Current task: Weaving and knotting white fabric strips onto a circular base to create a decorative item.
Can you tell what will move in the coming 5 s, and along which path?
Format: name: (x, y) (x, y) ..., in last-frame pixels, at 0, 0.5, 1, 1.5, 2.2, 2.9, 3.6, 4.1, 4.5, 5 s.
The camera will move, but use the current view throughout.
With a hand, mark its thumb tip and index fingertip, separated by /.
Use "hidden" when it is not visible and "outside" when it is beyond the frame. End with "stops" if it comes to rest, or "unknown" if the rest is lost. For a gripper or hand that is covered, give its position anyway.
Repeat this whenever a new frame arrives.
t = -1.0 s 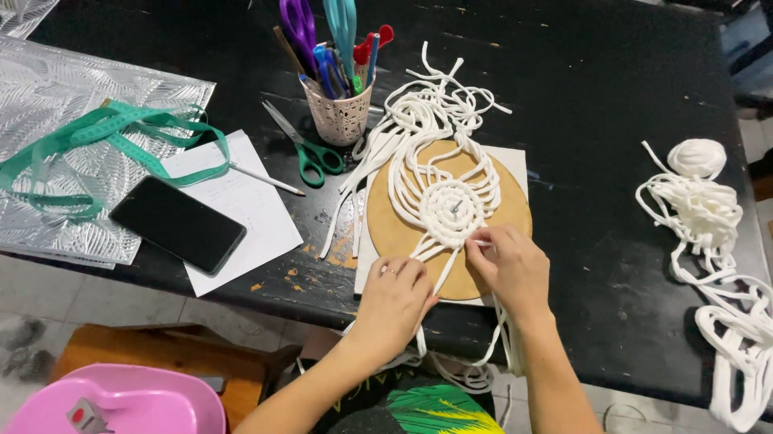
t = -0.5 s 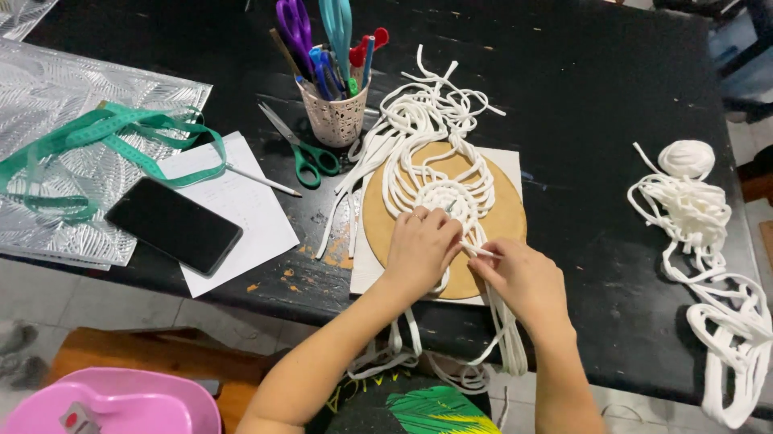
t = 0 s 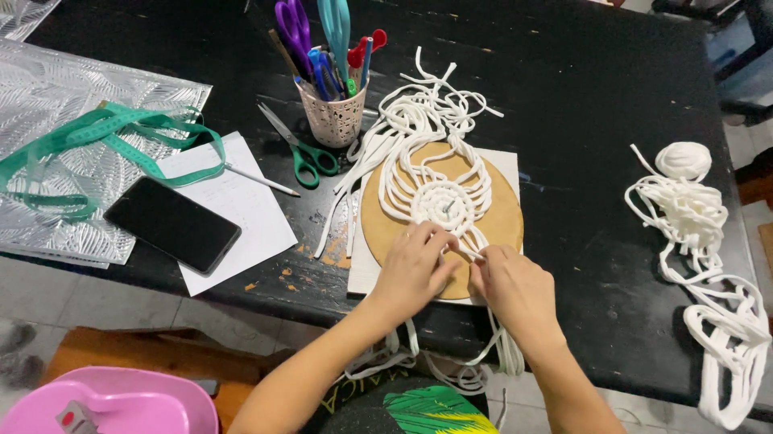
left hand: (457, 265)/(453, 250) (472, 280)/(481, 256) (476, 303)/(501, 296) (366, 108)/(352, 76) (464, 264)/(467, 243) (364, 376)/(366, 353) (442, 251)/(446, 244) (448, 254)/(451, 251) (451, 278)/(440, 283) (471, 248)/(475, 236)
right hand: (474, 267)/(484, 259) (467, 259)/(472, 266) (488, 268)/(465, 260) (481, 248)/(476, 244) (472, 256)/(468, 247) (476, 248)/(471, 246) (477, 255)/(476, 239) (471, 246)/(470, 237) (463, 243)/(467, 235) (492, 232)/(479, 238)

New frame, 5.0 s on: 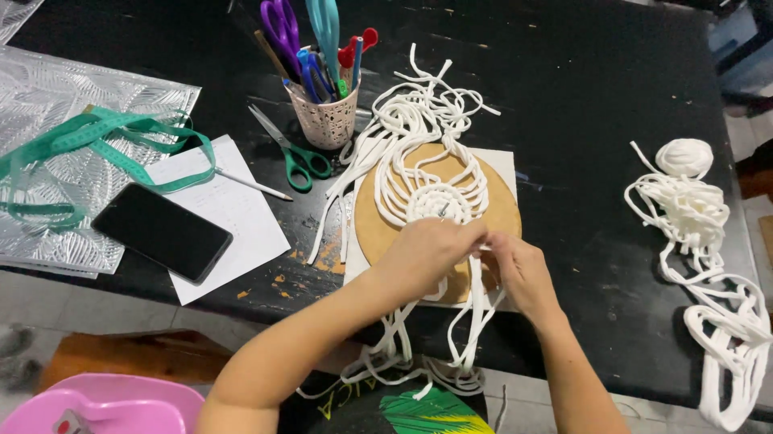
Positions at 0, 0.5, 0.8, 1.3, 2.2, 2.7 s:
left hand: (468, 252)/(472, 241) (461, 255)/(463, 244) (464, 251)/(464, 242) (461, 252)/(461, 246) (453, 377)/(439, 379) (376, 410)/(361, 397)
right hand: (490, 236)/(476, 241) (482, 253)/(483, 233) (468, 254)/(474, 245) (470, 253)/(477, 231) (471, 248)/(470, 244) (472, 240)/(469, 232)

